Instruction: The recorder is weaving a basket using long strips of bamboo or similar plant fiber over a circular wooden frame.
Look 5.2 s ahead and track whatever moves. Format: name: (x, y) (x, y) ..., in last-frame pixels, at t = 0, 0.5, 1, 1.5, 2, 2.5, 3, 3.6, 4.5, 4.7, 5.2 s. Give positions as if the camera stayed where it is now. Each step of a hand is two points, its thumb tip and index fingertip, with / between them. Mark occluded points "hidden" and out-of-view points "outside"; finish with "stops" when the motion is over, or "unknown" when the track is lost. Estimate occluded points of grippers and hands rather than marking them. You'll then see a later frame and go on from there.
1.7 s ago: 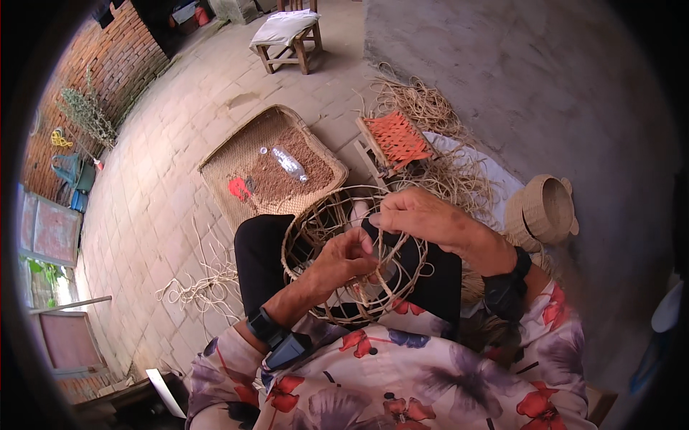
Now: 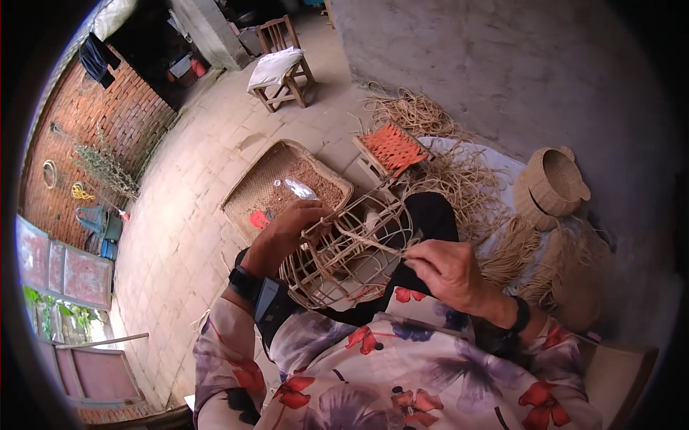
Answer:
short fiber weaving strand: (379, 246) (358, 251) (361, 247) (370, 279) (381, 245) (358, 254) (356, 233) (356, 234) (355, 262) stops
left hand: (320, 221)/(333, 221) (322, 209)/(332, 218) (312, 198)/(325, 210) (315, 206)/(321, 213) (337, 222)/(341, 225) (336, 227)/(341, 229) (337, 239)/(343, 230) (351, 223)/(349, 234) (336, 221)/(340, 236) (339, 222)/(336, 233) (347, 234)/(337, 239)
right hand: (409, 264)/(415, 259) (375, 279)/(374, 270) (373, 291)/(362, 274) (390, 311)/(395, 307) (382, 263)/(375, 255) (374, 263)/(374, 267) (372, 245)/(379, 247) (367, 242)/(375, 242) (378, 300)/(367, 293) (380, 297)/(368, 289) (385, 306)/(370, 293)

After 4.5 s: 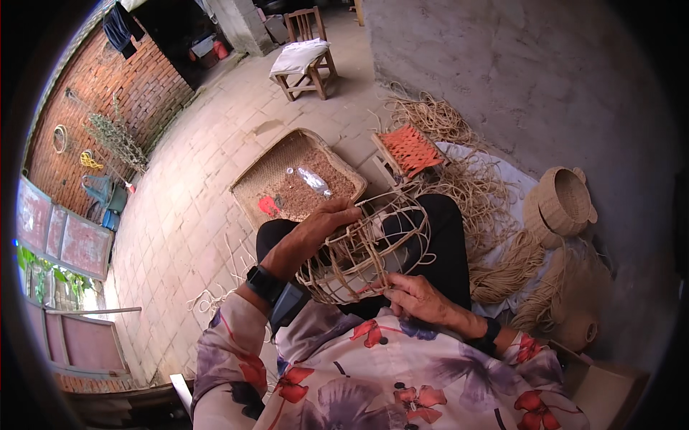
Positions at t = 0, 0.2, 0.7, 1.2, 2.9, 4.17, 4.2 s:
round open basket frame: (363, 247) (364, 247) (363, 249) (377, 243) (230, 216) (197, 257) (200, 257)
long twisted fiber cord: hidden hidden hidden hidden (372, 247) (413, 261) (414, 260)
left hand: (358, 209)/(359, 225) (359, 211)/(355, 222) (365, 224)/(355, 228) (352, 228)/(346, 233) (195, 204)/(189, 203) (161, 249)/(156, 250) (163, 248)/(158, 248)
right hand: (388, 294)/(377, 286) (391, 291)/(379, 283) (395, 300)/(380, 287) (384, 310)/(369, 287) (376, 241)/(374, 239) (447, 270)/(446, 269) (451, 270)/(450, 269)

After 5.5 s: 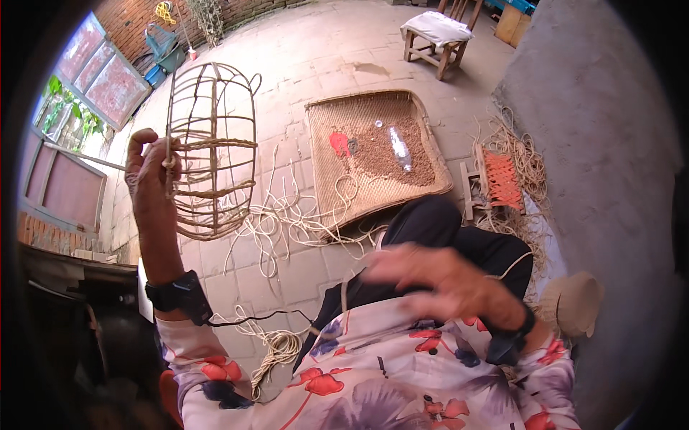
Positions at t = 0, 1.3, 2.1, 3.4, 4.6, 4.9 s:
round open basket frame: (212, 150) (308, 190) (277, 189) (246, 211) (273, 203) (281, 181)
long twisted fiber cord: (347, 290) (388, 321) (399, 280) (519, 238) (451, 250) (456, 241)
left hand: (163, 139)/(155, 134) (278, 171)/(272, 170) (244, 180)/(238, 182) (210, 194)/(204, 194) (240, 181)/(234, 181) (240, 155)/(235, 155)
right hand: (407, 306)/(377, 277) (397, 240)/(394, 231) (406, 155)/(403, 166) unknown

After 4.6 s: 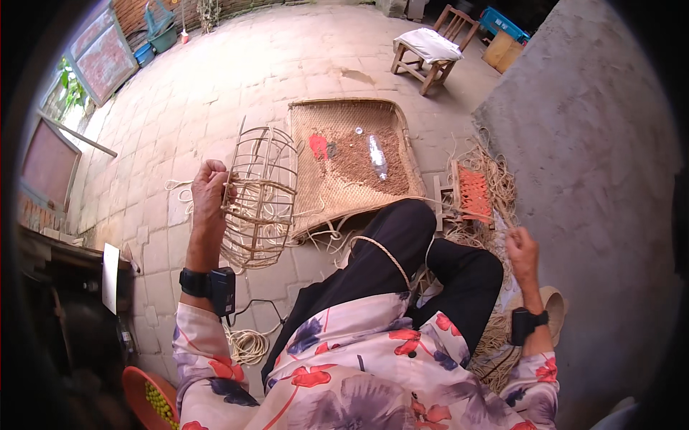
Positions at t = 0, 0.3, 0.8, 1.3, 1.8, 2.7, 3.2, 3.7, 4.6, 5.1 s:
round open basket frame: (258, 197) (271, 175) (298, 150) (332, 136) (343, 137) (224, 158) (192, 197) (230, 181) (228, 186) (233, 186)
long twisted fiber cord: (425, 258) (428, 250) (419, 259) (415, 250) (411, 242) (484, 123) (520, 210) (496, 259) (511, 252) (492, 241)
left hand: (227, 169)/(221, 169) (234, 142)/(228, 142) (264, 108)/(255, 105) (303, 86)/(293, 81) (319, 86)/(310, 81) (172, 133)/(165, 132) (156, 174)/(154, 171) (191, 151)/(188, 148) (194, 153)/(189, 151) (199, 152)/(195, 149)
right hand: (509, 236)/(511, 235) (563, 280)/(560, 283) (571, 312)/(568, 314) (561, 325)/(559, 328) (588, 386)/(585, 394) (624, 86)/(609, 86) (652, 232)/(649, 236) (618, 321)/(617, 326) (574, 274)/(576, 275) (561, 258)/(565, 264)

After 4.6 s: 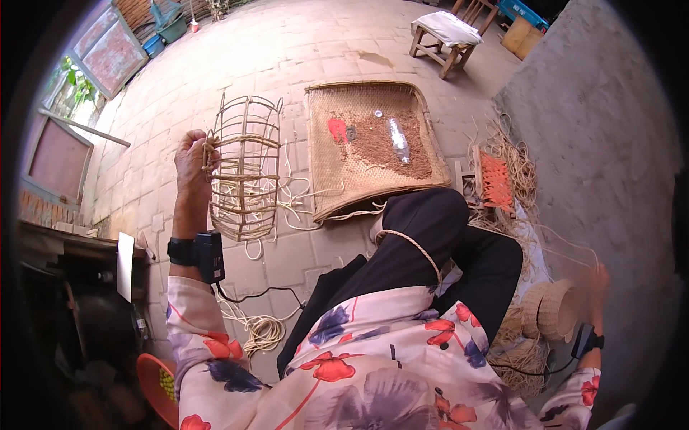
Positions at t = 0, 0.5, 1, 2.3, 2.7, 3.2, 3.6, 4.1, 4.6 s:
round open basket frame: (245, 169) (251, 169) (229, 160) (245, 158) (257, 160) (261, 159) (272, 158) (235, 164) (196, 156)
long twisted fiber cord: (533, 242) (516, 229) (488, 240) (483, 229) (488, 229) (531, 225) (604, 278) (531, 252) (466, 205)
left hand: (208, 136)/(204, 134) (213, 134)/(209, 131) (184, 126)/(179, 122) (195, 113)/(190, 111) (210, 112)/(205, 111) (216, 113)/(211, 108) (234, 111)/(225, 106) (191, 109)/(186, 106) (149, 120)/(141, 115)
right hand: (595, 268)/(596, 270) (583, 251)/(587, 257) (554, 250)/(558, 255) (519, 204)/(520, 215) (520, 214)/(515, 225) (585, 210)/(567, 213) (650, 288)/(636, 275) (569, 247)/(550, 255) (518, 143)/(512, 157)

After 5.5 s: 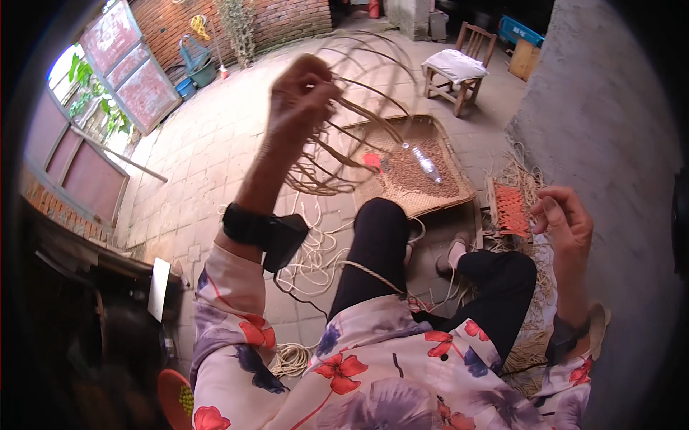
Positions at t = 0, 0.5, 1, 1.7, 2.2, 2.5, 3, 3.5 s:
round open basket frame: (347, 116) (457, 253) (470, 256) (463, 257) (461, 253) (465, 249) (459, 253) (457, 256)
long twisted fiber cord: (479, 231) (505, 274) (500, 273) (481, 274) (480, 285) (460, 259) (379, 288) (371, 307)
twisted fiber cord: hidden hidden hidden (299, 229) (299, 229) (299, 229) (299, 229) (304, 210)
left hand: (337, 86)/(331, 80) (472, 261)/(478, 256) (479, 273)/(485, 265) (497, 279)/(499, 273) (495, 278)/(500, 267) (346, 191)/(345, 182) (329, 278)/(330, 277) (319, 253)/(318, 249)
right hand: (545, 201)/(537, 195) (516, 277)/(515, 272) (498, 284)/(501, 276) (498, 282)/(503, 279) (499, 282)/(502, 275) (500, 284)/(503, 279) (504, 285)/(505, 278) (506, 279)/(504, 276)

